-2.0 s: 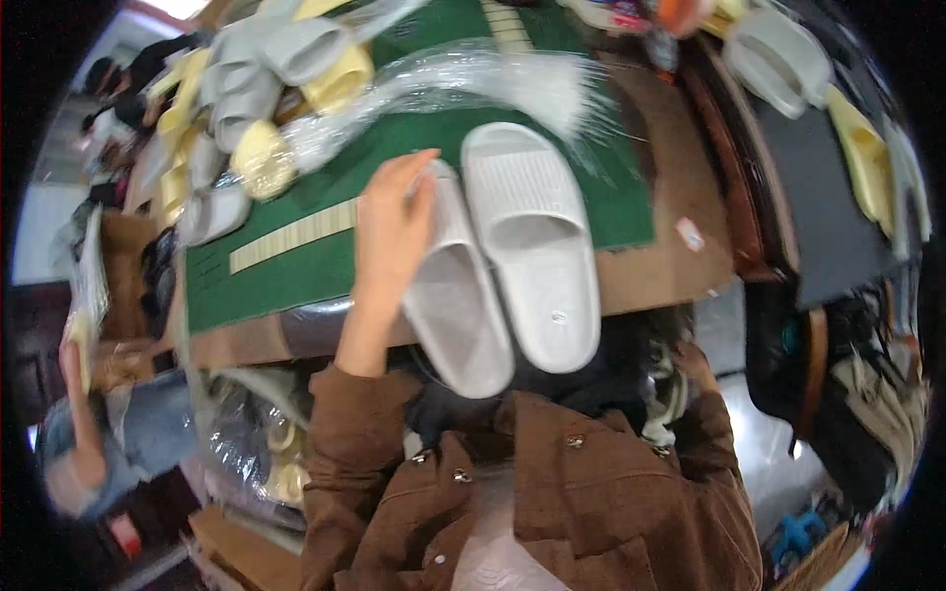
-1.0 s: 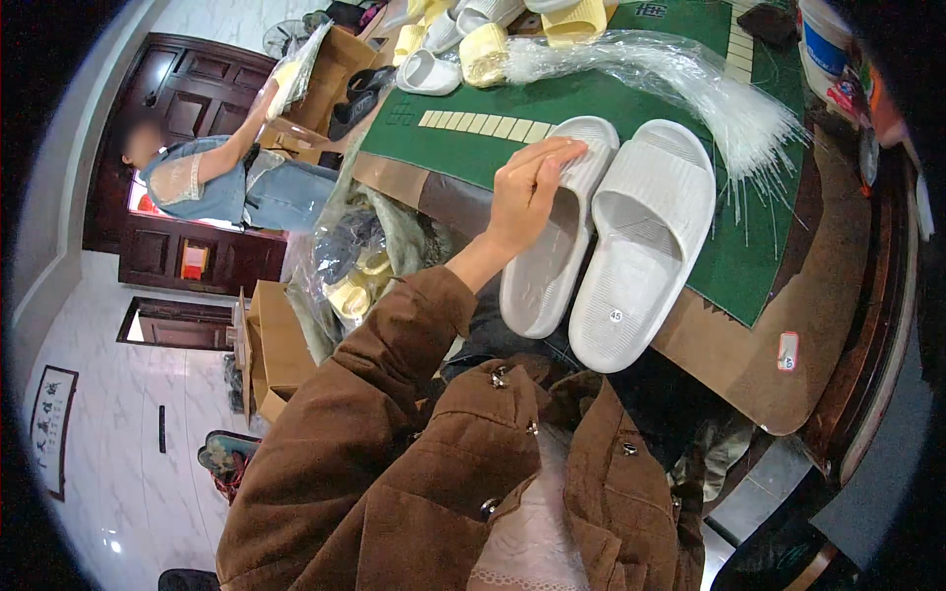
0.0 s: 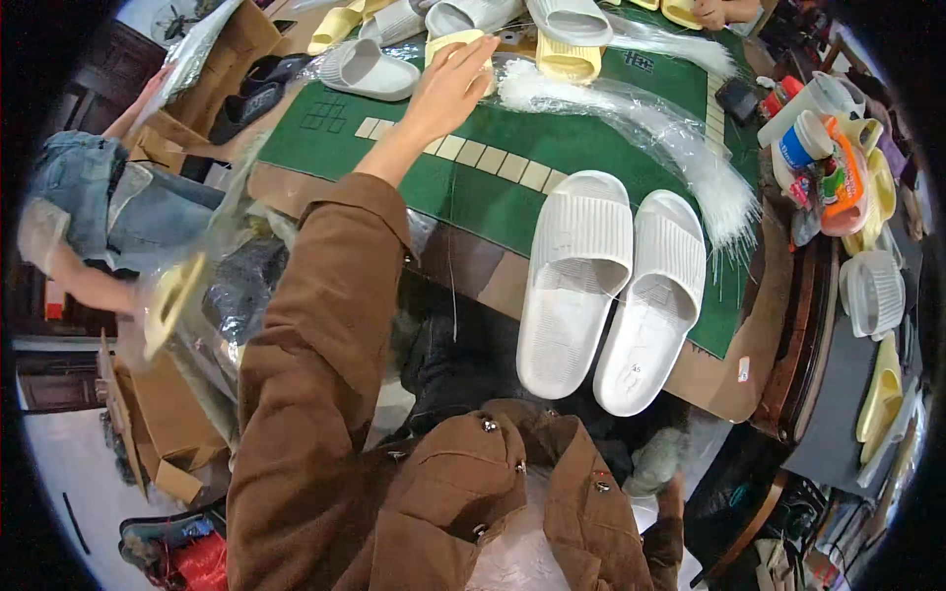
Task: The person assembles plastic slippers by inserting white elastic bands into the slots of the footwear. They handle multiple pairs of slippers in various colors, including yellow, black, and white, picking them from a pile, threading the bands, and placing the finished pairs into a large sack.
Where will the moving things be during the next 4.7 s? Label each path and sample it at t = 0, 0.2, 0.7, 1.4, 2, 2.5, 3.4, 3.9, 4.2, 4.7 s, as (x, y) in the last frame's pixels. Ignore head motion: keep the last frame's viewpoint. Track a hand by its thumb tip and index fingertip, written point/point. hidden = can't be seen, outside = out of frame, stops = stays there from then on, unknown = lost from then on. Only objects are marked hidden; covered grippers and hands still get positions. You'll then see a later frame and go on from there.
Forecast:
light gray slipper: (573, 281) (573, 281) (573, 281) (573, 281) (573, 281) (573, 281) (573, 281) (583, 265) (578, 270) (575, 259)
light gray slipper: (652, 300) (652, 300) (652, 300) (652, 300) (652, 300) (652, 300) (652, 300) (655, 295) (658, 329) (644, 326)
gray-green woven sack: (655, 461) (673, 446) (686, 485) (317, 494) (323, 522) (253, 460) hidden hidden hidden hidden
thin translucent plastic band: hidden hidden hidden hidden hidden hidden hidden (632, 299) (619, 330) (601, 305)
left hand: (486, 76)/(501, 44) (483, 101)/(502, 75) (320, 218)/(336, 198) (365, 479)/(369, 480) (356, 513)/(361, 517) (210, 470)/(212, 471) (167, 256)/(172, 240) (601, 301)/(632, 287) (601, 313)/(626, 291) (581, 290)/(590, 278)
right hand: (661, 472)/(661, 461) (658, 465)/(666, 462) (698, 532)/(704, 534) (665, 520)/(665, 524) (656, 388)/(657, 391) (675, 418)/(675, 423) (643, 334)/(646, 310) (625, 343)/(632, 333) (623, 369)/(635, 361) (682, 347)/(703, 311)

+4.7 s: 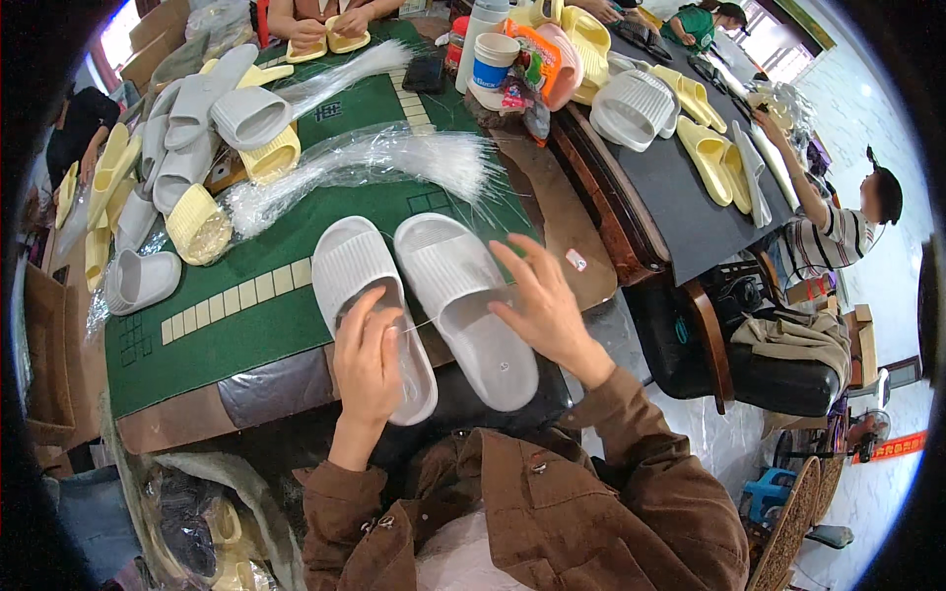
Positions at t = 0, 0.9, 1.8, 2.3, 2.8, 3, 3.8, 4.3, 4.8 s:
light gray slipper: (370, 310) (308, 319) (116, 395) (114, 371) (109, 416) stops
light gray slipper: (464, 307) (404, 313) (158, 378) (148, 361) (131, 384) stops
light gray slipper: (633, 109) (633, 109) (633, 109) (630, 123) (502, 151) (353, 293) (316, 321) (367, 319) (374, 311)
light gray slipper: hidden hidden (669, 102) (669, 101) (579, 270) (452, 374) (462, 340) (440, 312) (439, 285)
thin translucent plastic band: hidden (474, 237) (599, 207) (647, 198) hidden hidden hidden hidden hidden
left hand: (393, 328)/(394, 313) (398, 348)/(380, 308) (146, 386)/(130, 373) (135, 390)/(128, 368) (247, 346)/(244, 314) (340, 314)/(319, 266) (305, 292)/(301, 250) (364, 290)/(377, 249) (375, 285)/(371, 245)
right hand: (507, 293)/(495, 256) (485, 277)/(479, 271) (665, 190)/(664, 175) (631, 124)/(654, 93) (604, 221)/(616, 213) (442, 340)/(458, 316) (529, 357)/(535, 333) (460, 306)/(445, 294) (483, 269)/(476, 254)

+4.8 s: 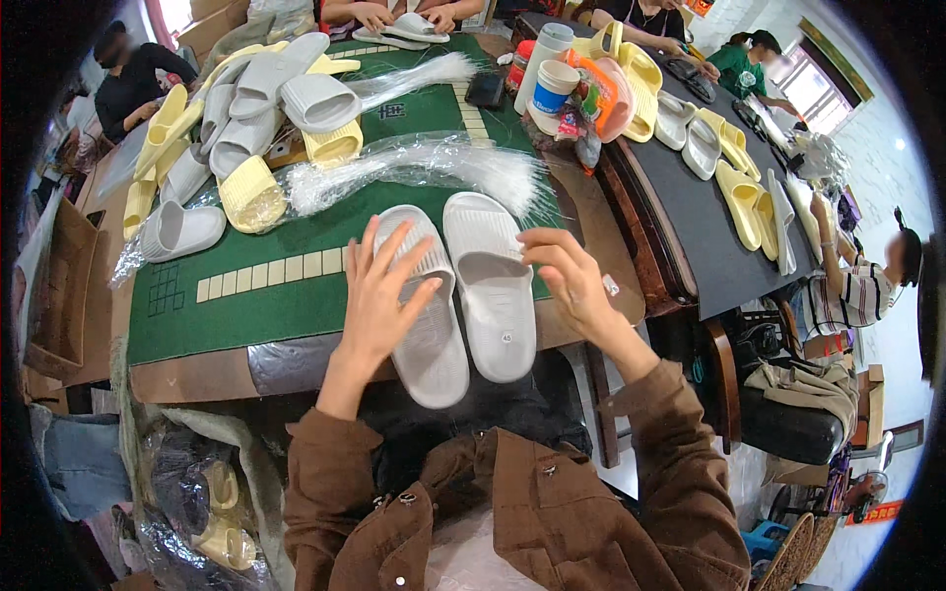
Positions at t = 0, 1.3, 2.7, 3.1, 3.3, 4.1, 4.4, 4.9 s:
light gray slipper: (420, 303) (417, 300) (403, 298) (409, 296) (404, 298) (400, 297) (406, 310) (406, 310)
light gray slipper: (491, 285) (494, 281) (479, 290) (477, 299) stops
thin translucent plastic band: hidden (488, 392) hidden (451, 201) (429, 218) (415, 193) (422, 186) (443, 181)
left hand: (425, 279)/(429, 240) (427, 343)/(454, 317) (455, 279)/(427, 276) (461, 279)/(435, 280) (458, 282)/(431, 280) (461, 288)/(428, 279) (416, 218)/(408, 201) (437, 187)/(440, 188)
right hand: (532, 277)/(526, 264) (506, 308)/(513, 279) (458, 278)/(459, 278) (453, 197)/(458, 190) (430, 208)/(438, 204) (419, 178)/(414, 176) (429, 183)/(425, 180) (457, 172)/(453, 169)

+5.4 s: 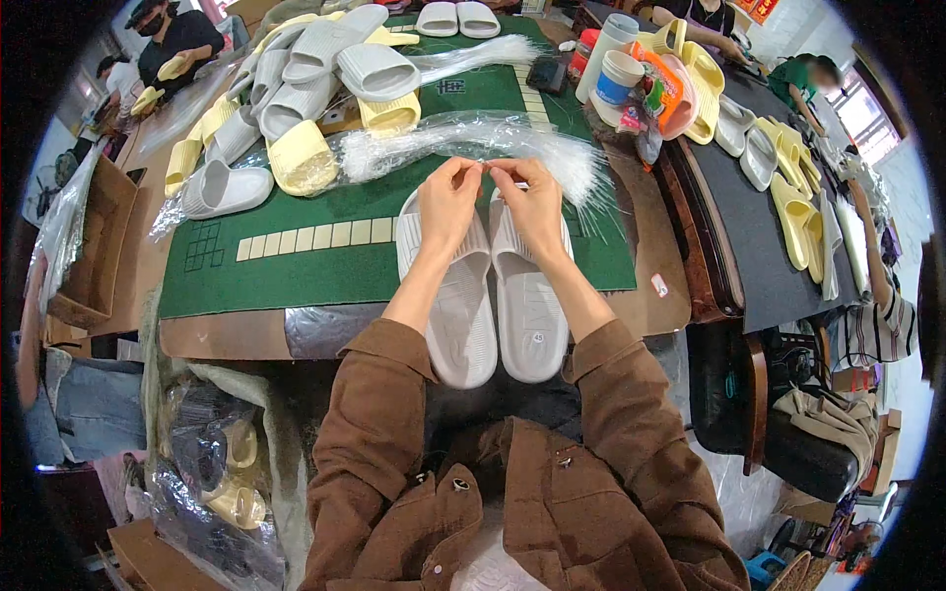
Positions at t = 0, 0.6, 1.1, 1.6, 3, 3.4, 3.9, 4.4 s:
thin translucent plastic band: (486, 164) (485, 170) (480, 172) (479, 173) (477, 177) (478, 182) (474, 185) (472, 188)
left hand: (477, 167)/(480, 171) (480, 175)/(480, 176) (473, 174)/(475, 175) (470, 178)/(467, 177) (469, 180)/(468, 179) (469, 185)/(469, 183) (470, 191)/(474, 197) (466, 190)/(468, 199)
right hand: (494, 173)/(492, 164) (493, 174)/(491, 166) (489, 177)/(487, 169) (488, 183)/(488, 175) (485, 182)/(487, 175) (485, 183)/(488, 176) (484, 186)/(483, 177) (478, 187)/(477, 179)

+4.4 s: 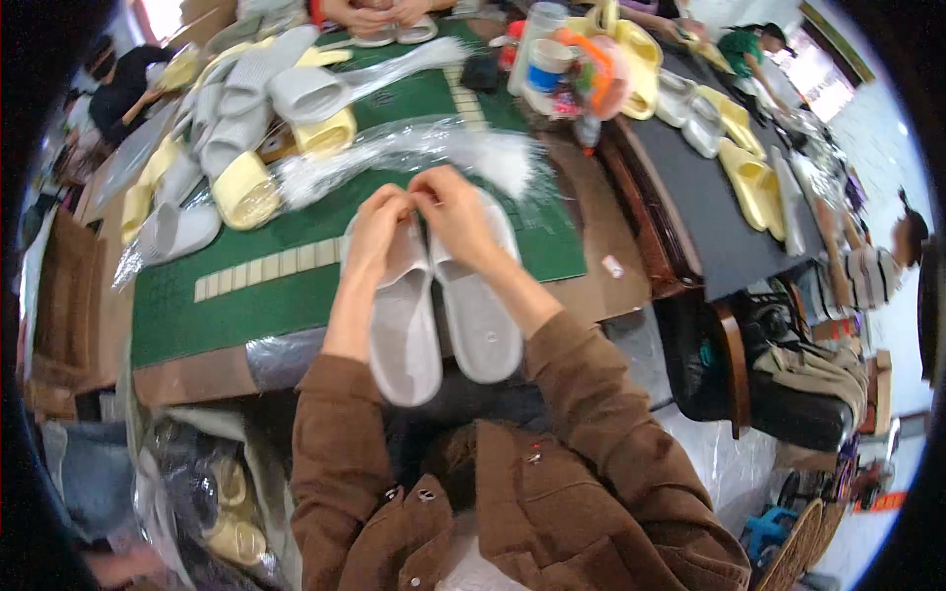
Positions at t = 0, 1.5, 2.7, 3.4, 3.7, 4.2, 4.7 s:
light gray slipper: (398, 303) (412, 272) (144, 355) (120, 364) (120, 364) hidden hidden
light gray slipper: (476, 288) (473, 276) (188, 327) (159, 318) (159, 318) hidden hidden
yellow slipper: (743, 185) (732, 207) (708, 205) (699, 211) (538, 248) (398, 321) (404, 308)
yellow slipper: (770, 199) (770, 199) (762, 214) (679, 225) (614, 237) (445, 274) (464, 273)
left hand: (404, 200)/(407, 208) (471, 318)/(475, 264) (174, 337)/(166, 305) (192, 311)/(185, 285) (338, 301)/(338, 264) (396, 283)/(374, 241) (451, 245)/(437, 208)
right hand: (415, 195)/(413, 188) (734, 259)/(746, 244) (737, 206)/(737, 190) (721, 192)/(720, 176) (571, 224)/(571, 164) (444, 287)/(422, 234) (509, 210)/(497, 205)

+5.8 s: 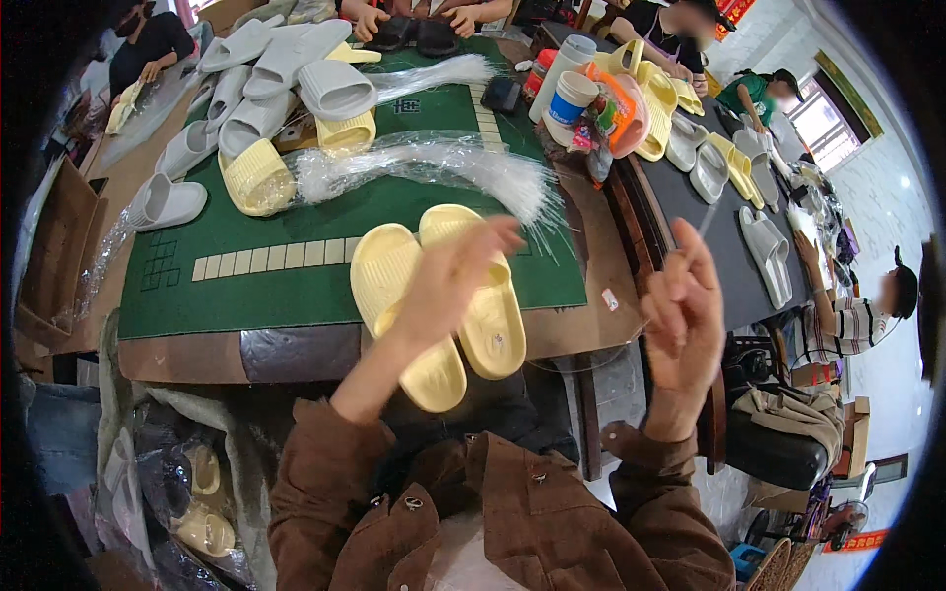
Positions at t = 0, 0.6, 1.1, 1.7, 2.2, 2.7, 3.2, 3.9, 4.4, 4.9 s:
thin translucent plastic band: (599, 363) (548, 379) (449, 309) hidden hidden hidden hidden hidden hidden hidden
left hand: (492, 239)/(504, 220) (427, 396)/(432, 382) (444, 342)/(428, 303) (469, 309)/(414, 272) (461, 318)/(426, 287) (460, 306)/(428, 283) (481, 320)/(435, 290) (465, 290)/(435, 293) stops
right hand: (688, 273)/(680, 218) (586, 294)/(582, 277) (474, 297)/(474, 277) (453, 273)/(454, 267) (453, 289)/(452, 290) (455, 292)/(458, 293) (445, 290)/(455, 303) (464, 295)/(463, 280) (456, 200)/(454, 197) (409, 224)/(414, 220)

